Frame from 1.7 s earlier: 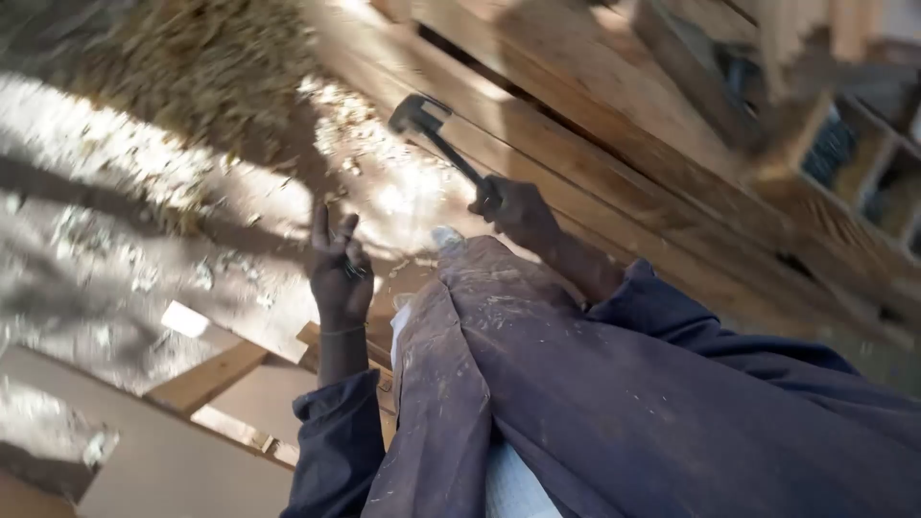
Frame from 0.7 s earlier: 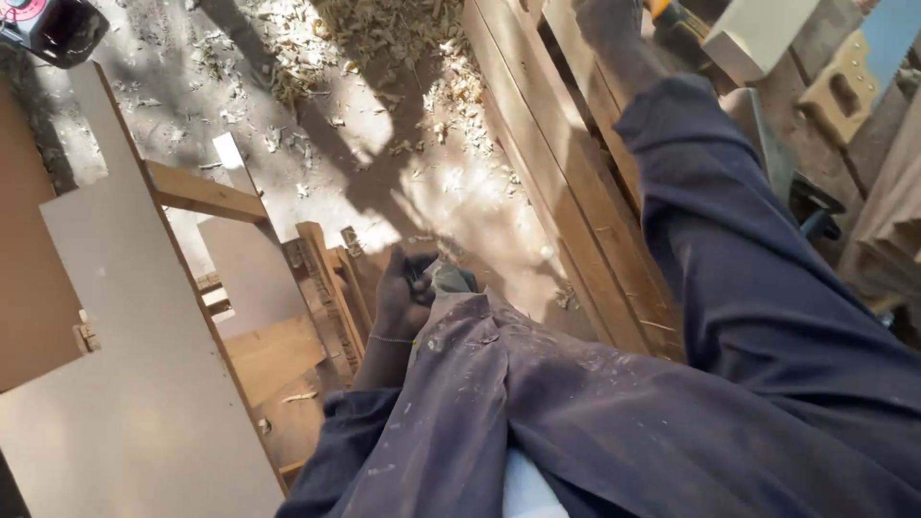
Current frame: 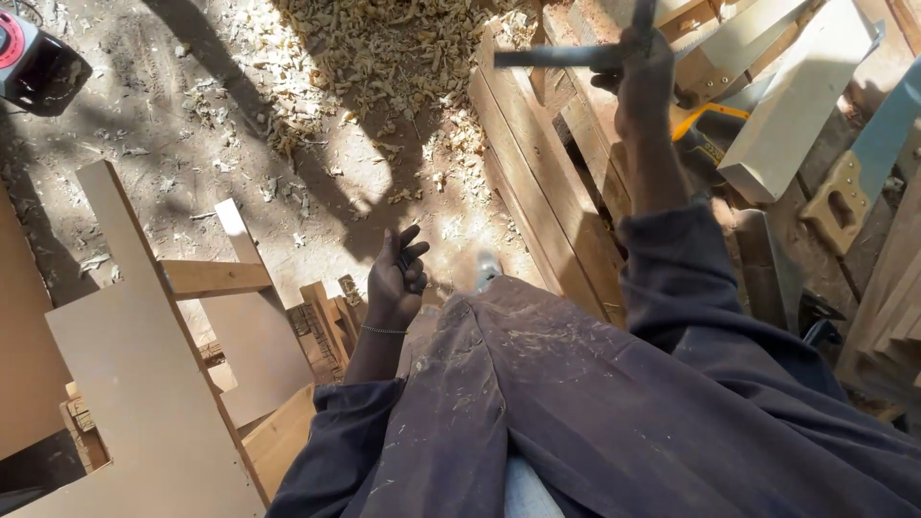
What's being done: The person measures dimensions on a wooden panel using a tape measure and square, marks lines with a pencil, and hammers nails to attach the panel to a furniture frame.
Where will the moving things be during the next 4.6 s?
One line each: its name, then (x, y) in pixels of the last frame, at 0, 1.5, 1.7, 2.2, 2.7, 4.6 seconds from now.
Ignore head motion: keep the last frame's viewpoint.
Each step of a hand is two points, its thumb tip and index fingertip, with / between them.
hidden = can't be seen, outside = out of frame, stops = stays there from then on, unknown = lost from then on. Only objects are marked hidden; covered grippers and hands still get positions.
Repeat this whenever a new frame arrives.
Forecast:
metal try square: (583, 56) (207, 275) (187, 276) (132, 283) (130, 284) (150, 276)
left hand: (389, 231)/(416, 229) (267, 260)/(257, 260) (202, 278)/(176, 282) (200, 282)/(151, 271) (201, 279)/(160, 270) (207, 274)/(168, 268)
right hand: (641, 18)/(616, 43) (250, 248)/(259, 246) (215, 259)/(222, 259) (177, 264)/(188, 262) (166, 261)/(177, 260) unknown

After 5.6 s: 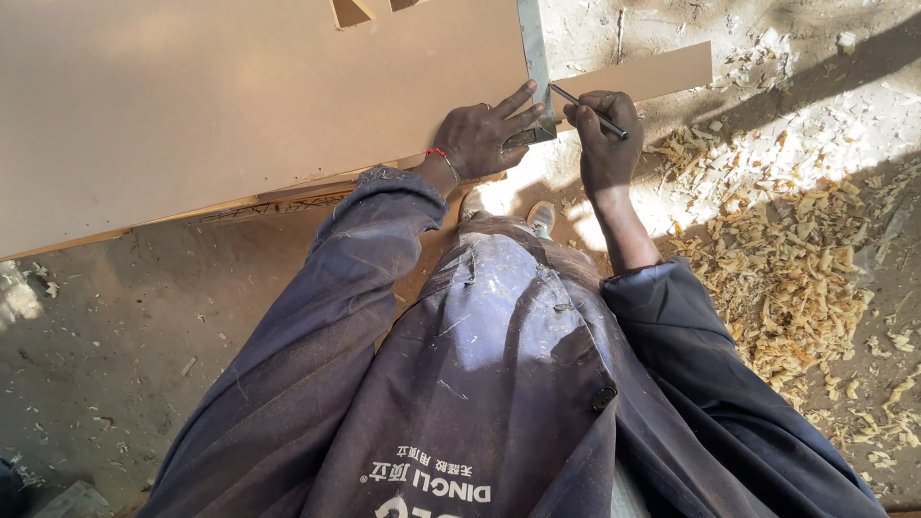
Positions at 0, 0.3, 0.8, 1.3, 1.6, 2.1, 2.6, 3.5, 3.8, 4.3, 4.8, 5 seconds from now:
metal try square: (537, 75) (540, 70) (538, 77) (541, 79) (535, 76) (523, 52) (563, 108) (526, 128) (532, 125) (500, 152) (502, 129) (503, 134)
pencil: (589, 112) (591, 112) (592, 113) (602, 137) (594, 160) (660, 209) (679, 192) (570, 129) (577, 120) (599, 175) (595, 138) (594, 122)
left hand: (526, 146)/(543, 109) (526, 145)/(545, 108) (527, 146)/(544, 108) (528, 144)/(544, 107) (526, 140)/(543, 105) (497, 88)/(503, 64) (520, 114)/(530, 95) (504, 121)/(500, 116) (510, 112)/(503, 111) (473, 118)/(479, 122) (469, 111)/(472, 110) (469, 110)/(473, 112)
right hand: (584, 104)/(582, 104) (586, 107)/(584, 108) (588, 108)/(585, 108) (593, 121)/(589, 126) (592, 143)/(589, 156) (650, 199)/(644, 204) (672, 196)/(656, 202) (539, 115)/(546, 107) (552, 109)/(555, 101) (616, 149)/(607, 140) (592, 82)/(587, 73) (598, 80)/(585, 65)

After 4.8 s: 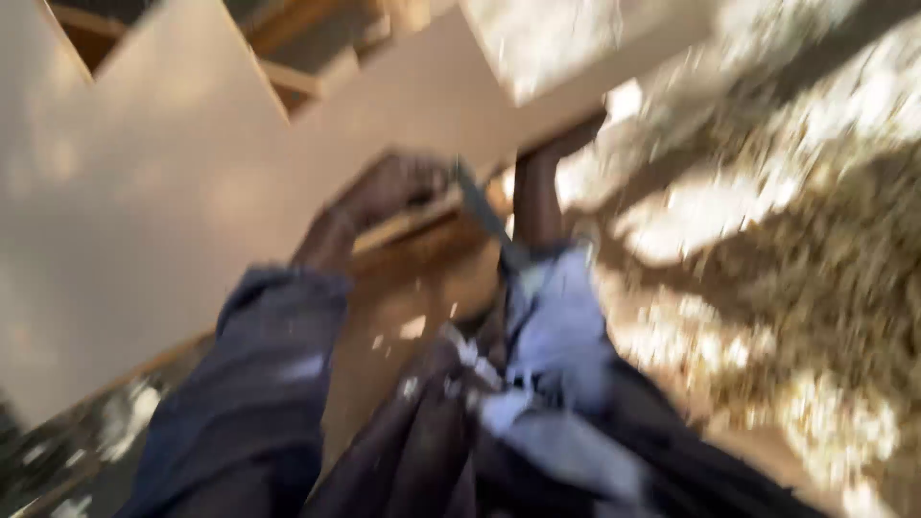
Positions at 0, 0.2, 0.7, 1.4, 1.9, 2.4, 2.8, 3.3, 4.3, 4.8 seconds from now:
metal try square: (482, 206) (482, 214) (490, 165) (519, 172) (524, 172) (529, 166) (529, 167) (529, 170) stops
pencil: (601, 175) (594, 159) (575, 119) hidden hidden (575, 148) (570, 150) (570, 155) (596, 166) (580, 201)
left hand: (439, 199)/(444, 196) (437, 199)/(442, 200) (458, 173)/(454, 170) (501, 176)/(491, 172) (499, 175)/(491, 172) (508, 170)/(498, 164) stops
right hand: (580, 116)/(571, 109) (584, 115)/(565, 102) (559, 107)/(558, 107) (545, 101)/(544, 98) (529, 104)/(528, 95) (540, 156)/(529, 119) (534, 149)/(527, 118) (537, 154)/(528, 119) (579, 150)/(561, 132) (579, 187)/(564, 182)

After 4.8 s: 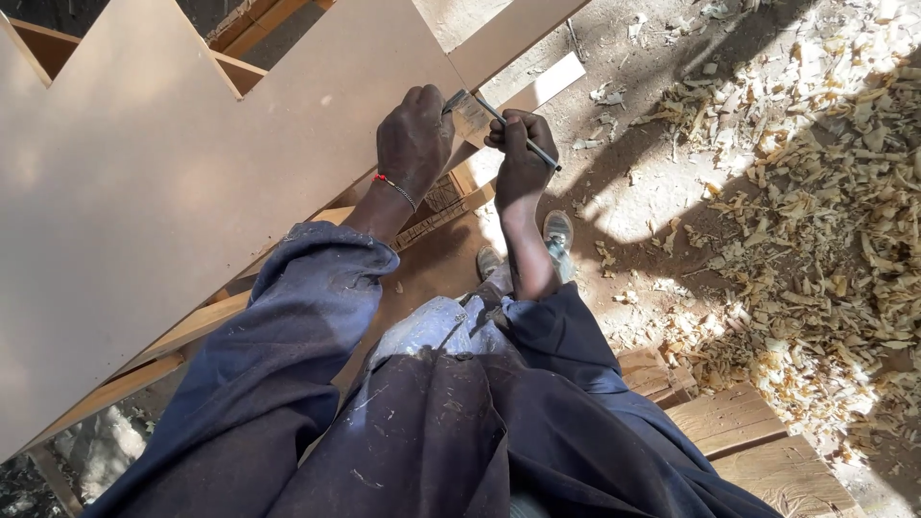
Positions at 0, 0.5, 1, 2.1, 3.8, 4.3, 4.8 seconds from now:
metal try square: (466, 112) (468, 108) (472, 112) outside outside outside hidden
pencil: (518, 134) (524, 125) (539, 114) outside hidden hidden hidden
left hand: (449, 116)/(437, 107) (450, 115)/(437, 109) (452, 115)/(439, 108) (519, 325)/(539, 323) outside outside outside
right hand: (515, 118)/(501, 116) (518, 108)/(502, 109) (533, 100)/(518, 95) outside unknown

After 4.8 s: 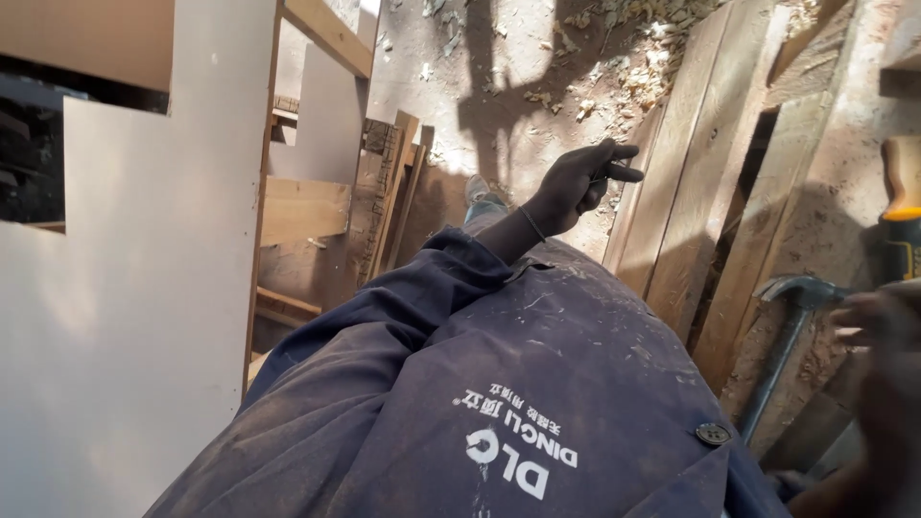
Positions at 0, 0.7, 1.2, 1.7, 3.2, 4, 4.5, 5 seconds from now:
claw hammer: (779, 353) (779, 353) (606, 67) outside outside outside outside outside
metal nail: (602, 178) hidden hidden hidden outside outside stops
left hand: (610, 142)/(635, 150) (529, 114)/(540, 119) (414, 56)/(423, 57) outside outside (318, 56)/(315, 60) (394, 129)/(414, 117) (291, 273)/(297, 261)

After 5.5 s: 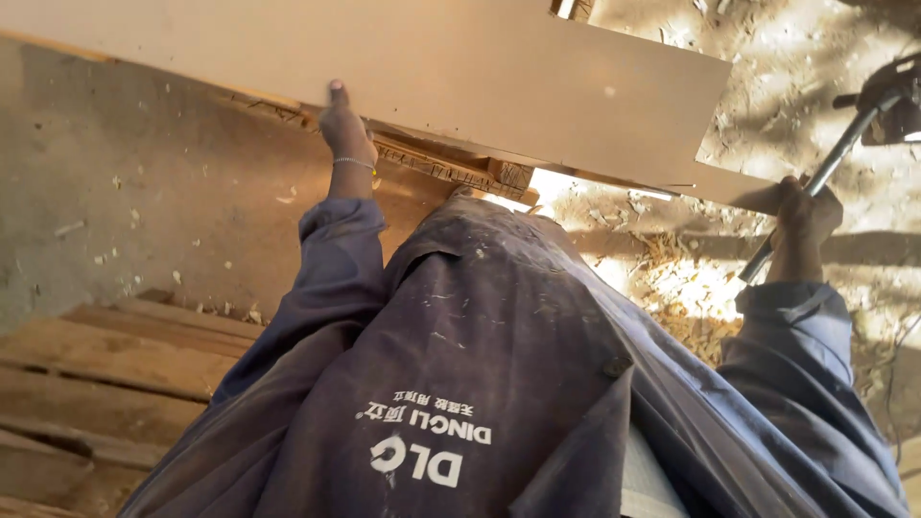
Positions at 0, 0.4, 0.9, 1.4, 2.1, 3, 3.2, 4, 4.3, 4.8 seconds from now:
claw hammer: (832, 161) (823, 172) (777, 205) (760, 206) hidden (637, 282) (662, 296) (634, 281) (642, 282) (650, 296)
stepped wooden panel on frame: (367, 50) (340, 21) (347, 53) (397, 66) stops
left hand: (333, 83)/(350, 99) (318, 85)/(324, 91) (306, 91)/(326, 117) (464, 127)/(452, 108) (592, 217)/(634, 169) (603, 206)/(633, 177) stops
right hand: (784, 180)/(800, 183) (770, 193)/(781, 196) (737, 217)/(749, 216) (734, 204)/(739, 210) unknown

